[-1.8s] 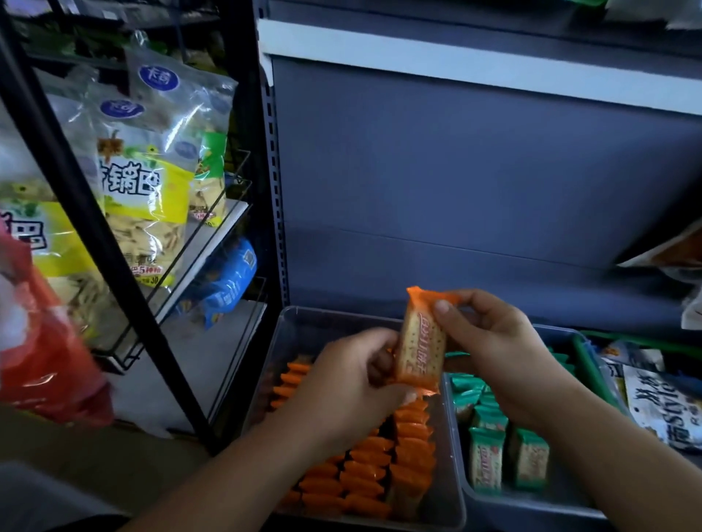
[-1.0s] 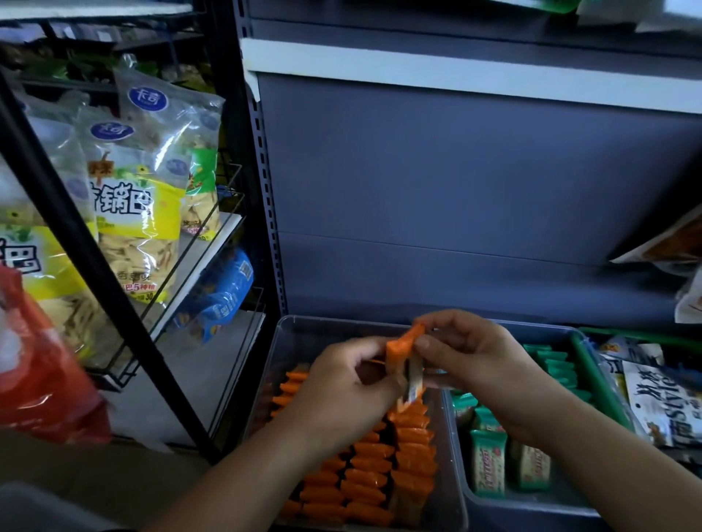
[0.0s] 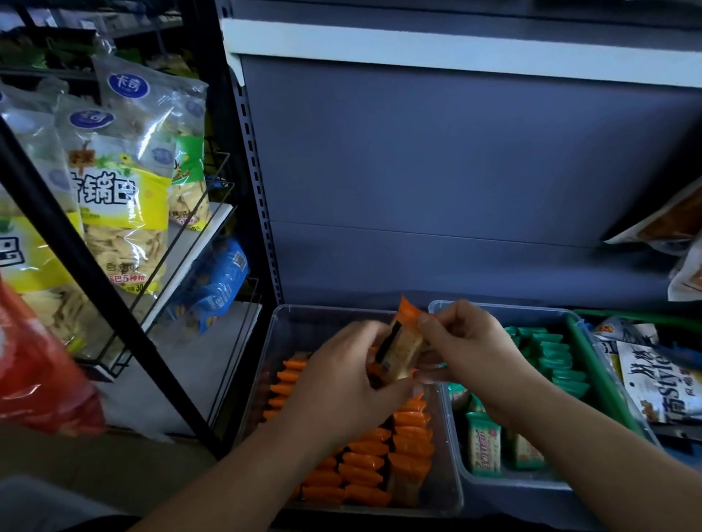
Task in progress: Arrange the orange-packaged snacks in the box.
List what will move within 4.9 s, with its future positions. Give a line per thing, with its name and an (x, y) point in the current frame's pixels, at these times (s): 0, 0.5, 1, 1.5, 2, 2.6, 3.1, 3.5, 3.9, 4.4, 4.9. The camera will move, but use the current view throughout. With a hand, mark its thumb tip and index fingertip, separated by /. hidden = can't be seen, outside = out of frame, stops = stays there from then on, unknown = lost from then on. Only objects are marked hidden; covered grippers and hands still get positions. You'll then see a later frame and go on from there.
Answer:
orange cracker packet: (400, 343) (383, 352) (365, 363) (365, 361) (362, 382) stops
orange cracker packet: hidden hidden (368, 343) (368, 343) (377, 336) (413, 374) (423, 334) (415, 337) (402, 345) (400, 353) (404, 334)
left hand: (421, 382)/(405, 338) (371, 356)/(382, 339) (337, 351)/(343, 337) (359, 342)/(360, 334) (368, 327)/(366, 324) (388, 331)/(397, 328) (419, 377)/(417, 346) (429, 356)/(405, 330) (408, 355)/(406, 340) (378, 309)/(375, 320) (417, 377)/(396, 329)
right hand: (417, 316)/(426, 332) (399, 333)/(396, 328) (369, 365)/(369, 362) (367, 358)/(364, 355) (393, 331)/(395, 316) (414, 326)/(405, 328) (429, 301)/(430, 297) (423, 313)/(437, 307) (420, 320)/(407, 301) (415, 324)/(406, 320) (420, 311)/(429, 318)

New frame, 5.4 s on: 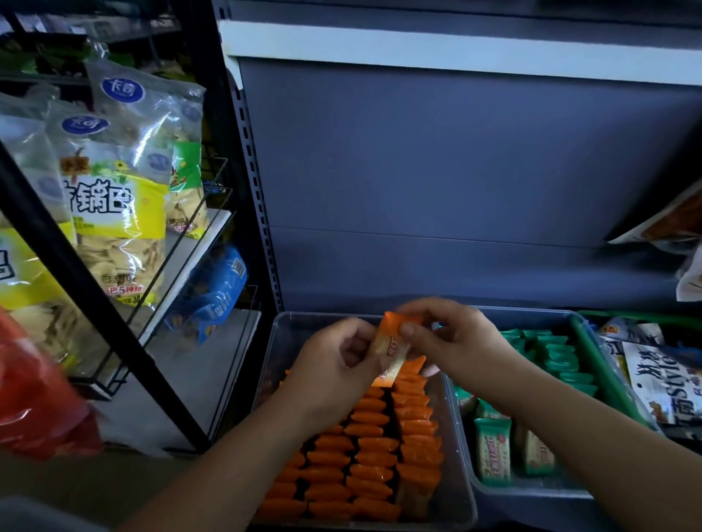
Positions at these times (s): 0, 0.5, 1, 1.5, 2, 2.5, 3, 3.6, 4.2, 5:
orange cracker packet: (389, 349) (370, 351) (371, 384) stops
orange cracker packet: hidden hidden (378, 346) (380, 339) (413, 376) (429, 333) (389, 351) (401, 371) (411, 346) (372, 349)
left hand: (394, 354)/(392, 346) (342, 335)/(344, 332) (372, 349)/(370, 330) (376, 332)/(369, 325) (388, 335)/(387, 318) (416, 382)/(420, 336) (420, 354)/(408, 338) (384, 326)/(389, 336) (431, 378)/(409, 338) (351, 382)/(341, 367)
right hand: (403, 330)/(397, 313) (375, 349)/(377, 345) (390, 325)/(393, 334) (388, 322)/(387, 324) (411, 321)/(410, 333) (436, 296)/(432, 294) (395, 338)/(399, 329) (403, 340)/(394, 335) (416, 324)/(427, 332) (383, 337)/(379, 338)

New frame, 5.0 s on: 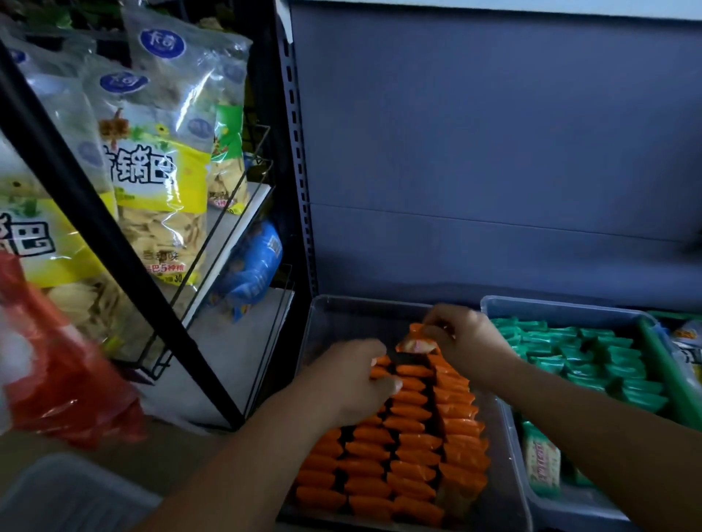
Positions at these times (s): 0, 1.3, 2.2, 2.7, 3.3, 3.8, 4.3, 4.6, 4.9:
orange cracker packet: (418, 341) (423, 377) stops
orange cracker packet: (461, 488) (467, 493) (608, 482) (584, 379) (552, 365) (561, 391) (558, 370) (560, 390) (540, 444)
left hand: (398, 378)/(385, 359) (474, 495)/(470, 470) (638, 487)/(603, 423) (593, 450)/(589, 364) (607, 414)/(553, 345) (568, 363)/(556, 355) (571, 443)/(566, 351) (608, 449)/(550, 387) (546, 453)/(541, 442)
right hand: (430, 329)/(425, 329) (526, 480)/(533, 489) (665, 425)/(654, 433) (617, 338)/(604, 332) (566, 332)/(579, 335) (572, 369)/(552, 352) (576, 332)/(556, 334) (563, 369)/(571, 373) (541, 417)/(532, 386)

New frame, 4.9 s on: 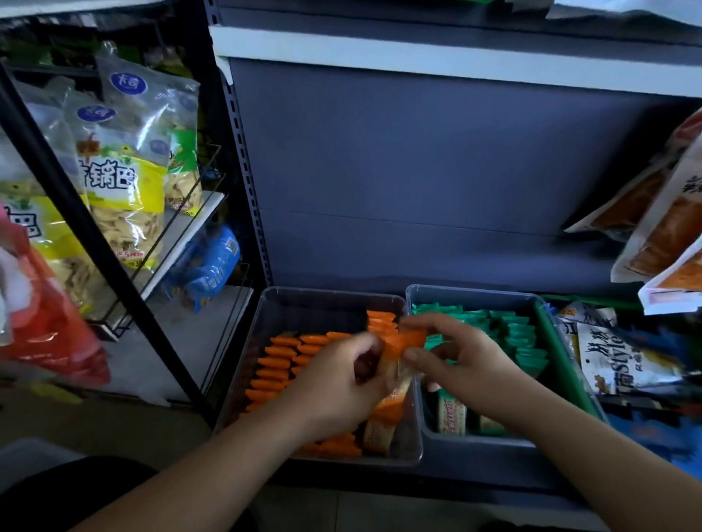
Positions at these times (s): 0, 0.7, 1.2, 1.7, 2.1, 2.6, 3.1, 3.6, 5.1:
orange cracker packet: (397, 367) (379, 445) (380, 454) stops
orange cracker packet: (381, 430) (383, 434) (385, 437) (388, 385) (393, 354) (418, 315) (394, 323) (408, 348) (379, 429)
left hand: (401, 373)/(399, 367) (372, 426)/(373, 423) (382, 438)/(383, 424) (382, 376)/(386, 369) (383, 318)/(387, 310) (409, 356)/(411, 319) (418, 331)/(393, 329) (396, 305)/(399, 320) (369, 399)/(368, 391)
right hand: (405, 353)/(399, 332) (376, 431)/(384, 434) (401, 412)/(405, 410) (388, 381)/(389, 378) (405, 323)/(392, 320) (437, 282)/(427, 290) (411, 315)/(400, 301) (411, 321)/(406, 313) (386, 422)/(391, 426)

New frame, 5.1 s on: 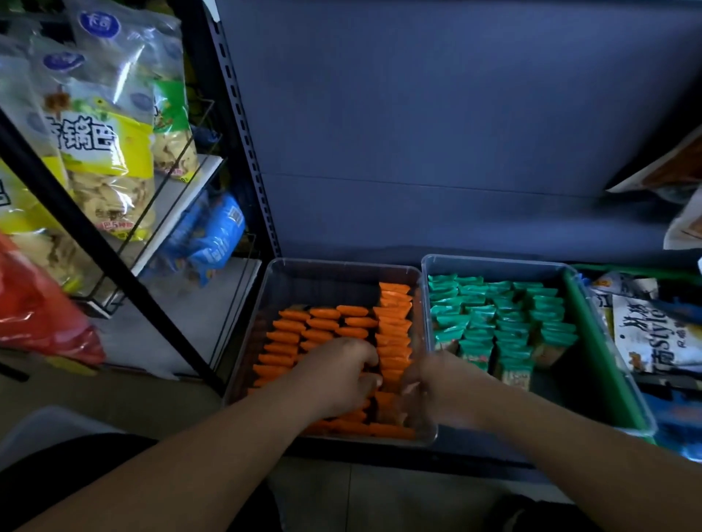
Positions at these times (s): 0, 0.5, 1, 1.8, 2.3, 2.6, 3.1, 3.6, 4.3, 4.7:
orange cracker packet: (392, 406) (401, 419) stops
orange cracker packet: hidden hidden (405, 390) (431, 298) (432, 292) (411, 314) (418, 312) (434, 297) (399, 358) (398, 402)
right hand: (399, 400)/(404, 404) (432, 364)/(436, 370) (413, 375)/(411, 360) (452, 261)/(445, 267) (448, 268)/(442, 261) (427, 295)/(412, 277) (425, 300)/(420, 284) (448, 273)/(448, 275) (405, 346)/(404, 342) (398, 389)/(398, 386)

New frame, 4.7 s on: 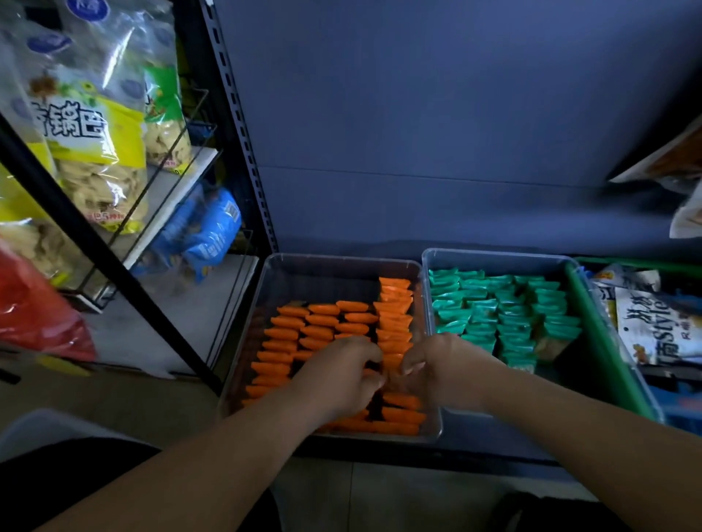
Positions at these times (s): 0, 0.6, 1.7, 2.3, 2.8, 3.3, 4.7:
orange cracker packet: (408, 372) (415, 371) (426, 286) (413, 314) (436, 298) (416, 314) (409, 390)
right hand: (400, 383)/(401, 381) (422, 357)/(421, 343) (437, 273)/(432, 255) (423, 298)/(417, 284) (449, 262)/(449, 265) (428, 294)/(424, 269) (422, 339)/(422, 338)

